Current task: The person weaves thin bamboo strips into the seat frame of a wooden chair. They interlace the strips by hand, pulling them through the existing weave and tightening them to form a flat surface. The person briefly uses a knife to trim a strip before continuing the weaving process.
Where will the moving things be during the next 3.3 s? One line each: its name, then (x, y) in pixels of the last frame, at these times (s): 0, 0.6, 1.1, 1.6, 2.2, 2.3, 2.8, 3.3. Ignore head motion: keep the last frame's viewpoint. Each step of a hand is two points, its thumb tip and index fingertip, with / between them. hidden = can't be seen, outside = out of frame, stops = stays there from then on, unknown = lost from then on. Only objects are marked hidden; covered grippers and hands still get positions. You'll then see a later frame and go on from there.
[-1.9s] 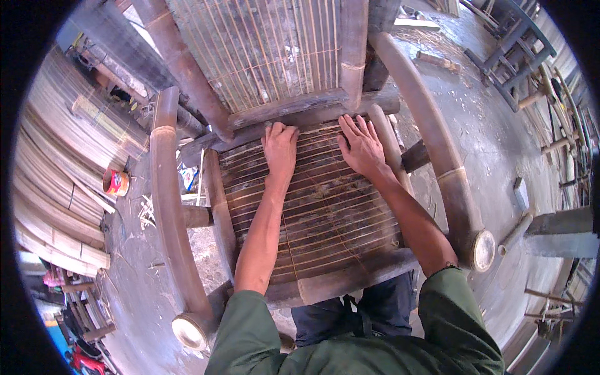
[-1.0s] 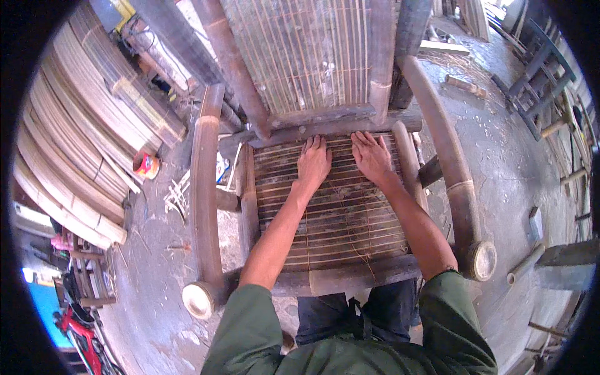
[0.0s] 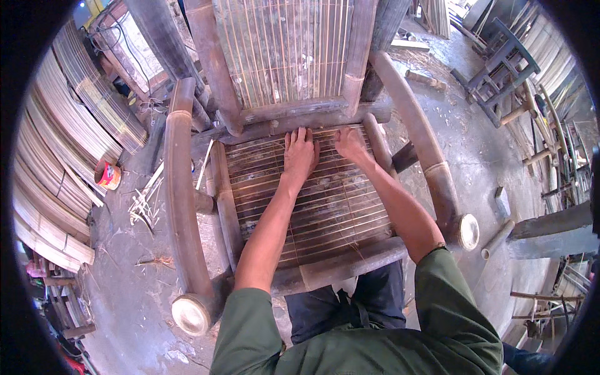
thin bamboo binding strip: (347, 197) (305, 183) (313, 171) (315, 170) (334, 177) (348, 178) stops
left hand: (316, 143)/(309, 129) (324, 133)/(313, 128) (318, 131)/(315, 131) (317, 132)/(314, 131) (316, 129)/(312, 127) (315, 128)/(311, 126) (308, 125)/(302, 122) (308, 125)/(302, 121)
right hand: (333, 135)/(339, 138) (414, 140)/(413, 140) (339, 119)/(339, 117) (342, 123)/(336, 119) (362, 289)/(353, 287) (349, 286)/(345, 283) unknown

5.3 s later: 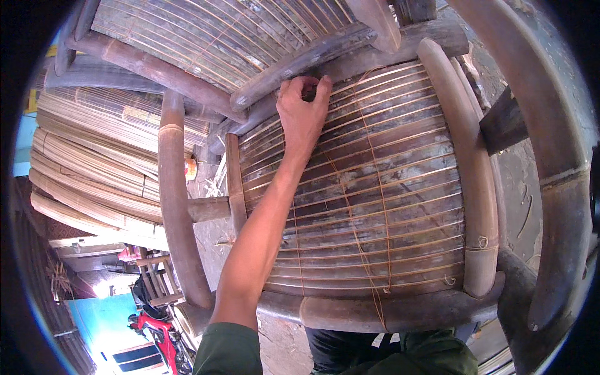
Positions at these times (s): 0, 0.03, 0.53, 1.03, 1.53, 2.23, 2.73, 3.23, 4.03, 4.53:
thin bamboo binding strip: (379, 178) (380, 178) (329, 215) (241, 242) (262, 210) (124, 230) (120, 232) (165, 221) (269, 207) (203, 286)
thin bamboo binding strip: (297, 239) (297, 239) (297, 239) (297, 239) (297, 239) (297, 239) (297, 239) (297, 239) (297, 239) (280, 195)
left hand: (321, 83)/(314, 83) (324, 82)/(316, 84) (316, 88)/(312, 89) (333, 82)/(329, 82) (337, 80)/(332, 80) (281, 66)/(295, 67) (343, 71)/(340, 60) (306, 63)/(308, 59) (355, 106)/(350, 98) (303, 88)/(295, 77)

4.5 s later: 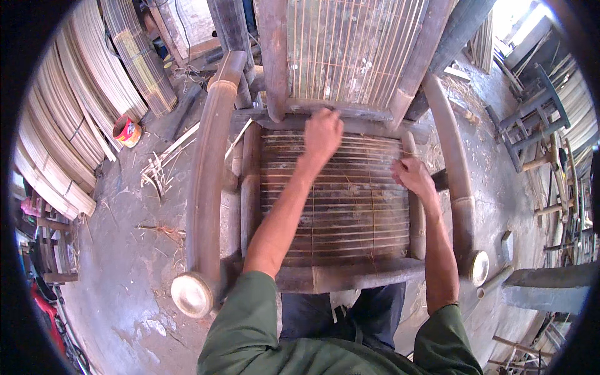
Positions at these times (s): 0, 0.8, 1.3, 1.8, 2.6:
thin bamboo binding strip: (315, 186) (309, 193) (296, 185) (318, 180) (316, 182)
left hand: (340, 123)/(337, 112) (325, 148)/(325, 139) (309, 130)/(305, 135) (314, 128)/(310, 133) (305, 130)/(302, 134)
right hand: (393, 163)/(394, 168) (377, 164)/(381, 171) (531, 119)/(516, 111) (358, 126)/(357, 125) (337, 157)/(323, 134)

